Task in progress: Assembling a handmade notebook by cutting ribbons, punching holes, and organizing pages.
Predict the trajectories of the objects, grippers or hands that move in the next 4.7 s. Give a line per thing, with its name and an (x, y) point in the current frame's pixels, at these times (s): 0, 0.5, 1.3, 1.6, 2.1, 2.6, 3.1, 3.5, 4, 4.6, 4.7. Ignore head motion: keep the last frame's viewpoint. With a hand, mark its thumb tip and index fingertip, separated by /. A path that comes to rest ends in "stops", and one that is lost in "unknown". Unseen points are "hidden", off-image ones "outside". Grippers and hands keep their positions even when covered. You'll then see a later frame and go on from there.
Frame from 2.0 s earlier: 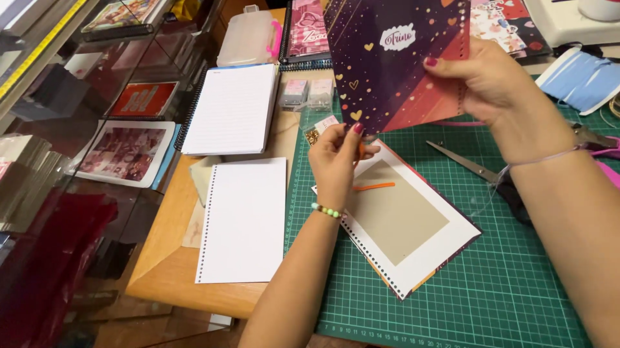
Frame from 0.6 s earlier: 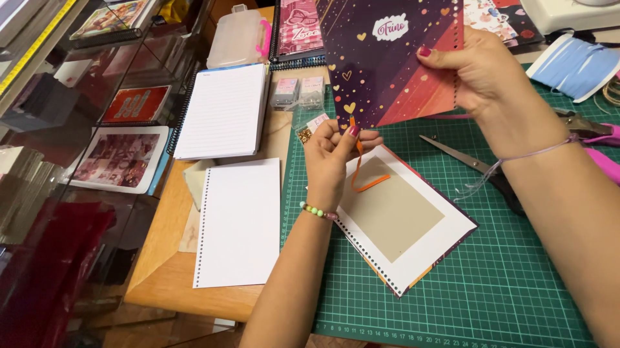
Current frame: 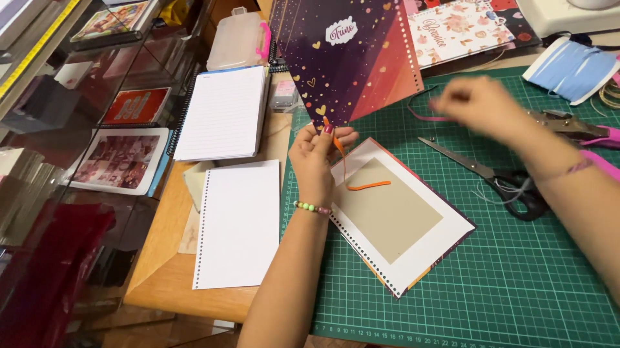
purple heart-patterned notebook cover: (344, 41) (344, 44) (472, 66) (474, 58) (475, 58) (479, 50) (519, 69) (539, 72) (446, 85) (409, 58) (411, 55)
orange elastic ribbon: (345, 176) (341, 176) hidden hidden hidden hidden hidden hidden (368, 194) stops
tiny metal eyelet: (433, 138) (430, 138) (381, 146) (383, 149) (386, 148) (384, 147) (378, 142) (374, 139) (370, 135) hidden hidden
left hand: (330, 128)/(323, 138) (324, 131)/(327, 128) (381, 153)/(386, 158) (384, 155)/(385, 163) (388, 156)/(389, 160) (387, 157)/(385, 159) (384, 180)/(392, 176) (395, 165)/(392, 168) (369, 141)/(373, 147) (367, 132)/(378, 134) (370, 134)/(381, 135)
right hand: (440, 108)/(442, 112) (432, 135)/(438, 134) (393, 140)/(388, 137) (396, 139)/(393, 140) (396, 143)/(399, 135) (399, 147)/(409, 114) (415, 142)/(426, 139) (413, 132)/(430, 140) (435, 84)/outside (441, 81)/(452, 46) (444, 80)/(451, 45)

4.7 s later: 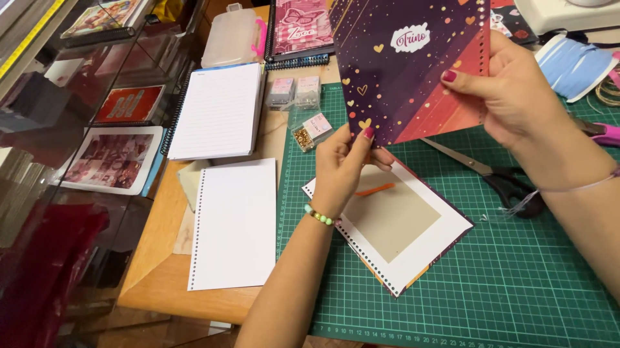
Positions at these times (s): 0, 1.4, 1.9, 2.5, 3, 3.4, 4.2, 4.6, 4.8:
purple heart-patterned notebook cover: (411, 50) (291, 68) (290, 71) (254, 61) outside (331, 33) (319, 62) (358, 75) (373, 75)
orange elastic ribbon: (370, 191) (386, 172) (387, 168) (376, 119) (480, 6) (506, 88) (476, 54) hidden hidden
pink-handled eyelet punch pliers: (548, 138) (548, 138) (562, 140) (498, 121) (539, 151) (503, 138) (520, 142) (537, 142) (540, 144)
left hand: (368, 131)/(379, 132) (325, 121)/(332, 124) (333, 122)/(318, 163) (314, 93)/(309, 90) (405, 35)/(397, 25) (406, 79)/(393, 50) (420, 97)/(404, 74) (443, 111)/(431, 93) (446, 126)/(436, 108)
right hand: (444, 76)/(451, 41) (499, 124)/(508, 78) (558, 166)/(580, 114) (472, 143)/(501, 87) (472, 212)/(446, 155) (455, 185)/(467, 133) (445, 189)/(440, 163) (447, 178)/(444, 156) (456, 179)/(453, 142)

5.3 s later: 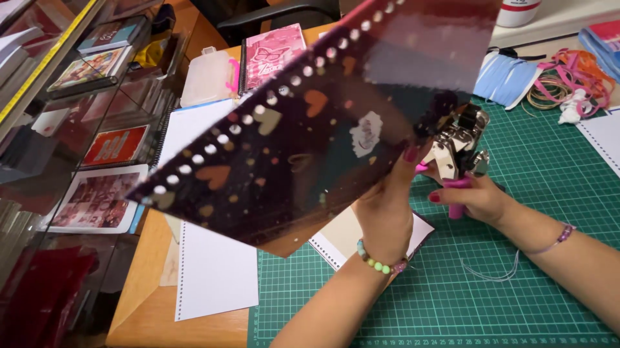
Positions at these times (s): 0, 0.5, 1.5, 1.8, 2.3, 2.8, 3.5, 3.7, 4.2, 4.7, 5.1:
purple heart-patterned notebook cover: (334, 126) (345, 132) (333, 124) (306, 214) (307, 203) (310, 185) (319, 185) (298, 132) (248, 92) (253, 88) (259, 74)
orange elastic ribbon: hidden hidden (484, 132) (486, 242) (400, 199) (388, 216) (397, 211) (390, 175) (346, 135) (362, 140) (372, 105)
pink-handled eyelet punch pliers: (455, 155) (464, 155) (446, 159) (453, 173) (433, 161) (430, 152) (434, 153) (418, 139) (370, 118) (376, 116) (387, 110)
left hand: (413, 159)/(399, 135) (421, 169)/(409, 144) (358, 157)/(386, 111) (323, 187)/(366, 193) (328, 179)/(355, 184) (333, 168)/(357, 170) (348, 164)/(365, 166) (366, 150)/(353, 128) (432, 142)/(392, 121) (434, 142)/(387, 126) (432, 152)/(394, 121)
right hand: (429, 200)/(427, 158) (437, 209)/(438, 182) (428, 161)/(454, 125) (452, 143)/(470, 121) (432, 150)/(459, 115) (450, 131)/(454, 120) (437, 134)/(451, 130) (427, 144)/(431, 136) (374, 144)/(385, 133) (373, 140)/(387, 133) (381, 131)/(393, 131)

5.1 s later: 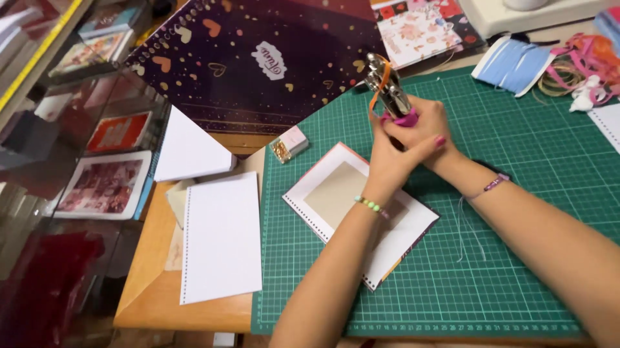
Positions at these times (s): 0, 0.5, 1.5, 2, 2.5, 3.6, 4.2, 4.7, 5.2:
purple heart-patterned notebook cover: (262, 58) (287, 66) (269, 99) (274, 101) (275, 113) (274, 110) (245, 89) (232, 53) outside
orange elastic ribbon: (378, 92) (378, 114) (364, 125) (375, 140) (378, 148) (380, 143) (336, 114) (324, 92) (345, 82)
pink-handled eyelet punch pliers: (394, 97) (409, 92) (392, 102) (398, 96) (394, 99) (397, 101) (407, 90) (369, 148) (381, 150)
left hand: (439, 141)/(401, 109) (315, 115)/(321, 117) (335, 119)/(325, 105) (338, 118)/(336, 111) (329, 121)/(326, 105) (327, 117)/(330, 119) (317, 106)/(317, 103) (297, 98)/(293, 99) (339, 17)/(335, 55)
right hand: (386, 120)/(399, 119) (405, 116)/(419, 105) (391, 122)/(405, 75) (407, 97)/(420, 66) (403, 101)/(413, 73) (417, 117)/(409, 75) (409, 125)/(420, 79) (370, 173)/(359, 180) (380, 176)/(364, 168)

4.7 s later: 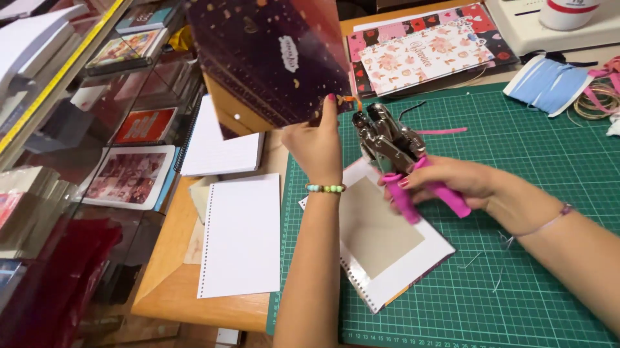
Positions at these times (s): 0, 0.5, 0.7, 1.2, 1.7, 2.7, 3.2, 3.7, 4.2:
purple heart-patterned notebook cover: (271, 58) (334, 10) outside outside (358, 29) (318, 69) (329, 53) (351, 53) (349, 56)
orange elastic ribbon: (356, 102) (379, 93) (388, 90) (412, 81) (416, 105) (401, 120) (432, 71) hidden hidden
pink-handled eyelet punch pliers: (399, 159) (410, 163) (419, 170) (492, 124) (476, 93) (468, 144) (451, 140) (461, 138) (463, 132)
left hand: (329, 106)/(326, 107) (385, 31)/(375, 67) (418, 8)/(412, 20) (398, 42)/(383, 70) (399, 74)/(394, 81) (361, 92)/(359, 94) (404, 84)/(391, 88) (419, 87)/(391, 79) (416, 84)/(414, 83)
right hand: (399, 185)/(387, 191) (407, 188)/(391, 179) (407, 184)/(383, 179) (485, 156)/(452, 149) (486, 146)/(436, 110) (468, 183)/(440, 165) (435, 184)/(432, 163) (457, 174)/(460, 159) (458, 164)/(438, 158)

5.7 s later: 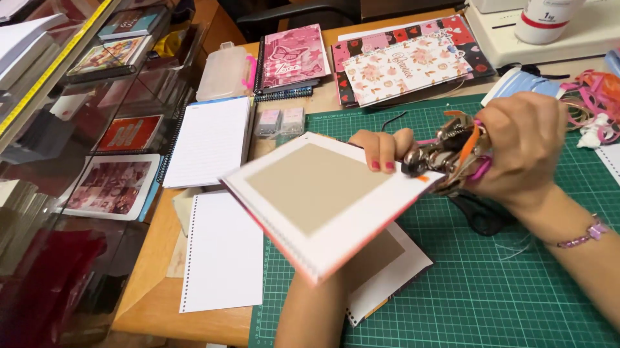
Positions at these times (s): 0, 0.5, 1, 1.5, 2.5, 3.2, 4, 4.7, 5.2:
purple heart-patterned notebook cover: (320, 191) (321, 200) (313, 112) (312, 95) (303, 66) (336, 68) (385, 143) (377, 172) (393, 185)
orange elastic ribbon: (470, 143) (479, 162) (439, 110) (426, 101) (386, 134) (416, 136) (410, 165) (394, 170) (391, 199)
pink-handled eyelet punch pliers: (455, 157) (460, 161) (445, 139) (432, 130) (480, 147) (505, 158) stops
tiny metal eyelet: hidden hidden hidden hidden hidden (400, 128) (435, 198) hidden hidden
left hand: (343, 158)/(373, 168) (357, 165)/(380, 176) (454, 172)/(439, 132) (473, 163)/(432, 127) (348, 108)/(347, 131) (360, 120)/(360, 123) (406, 176)/(404, 177) (410, 179)/(414, 192) (346, 168)/(350, 184)
right hand: (452, 146)/(485, 122) (481, 132)/(500, 124) (429, 138)/(456, 136) (422, 148)/(435, 141) (472, 176)/(496, 129) (420, 152)/(411, 150) (379, 126)/(375, 122) (346, 152)/(343, 154) (368, 179)/(364, 179)

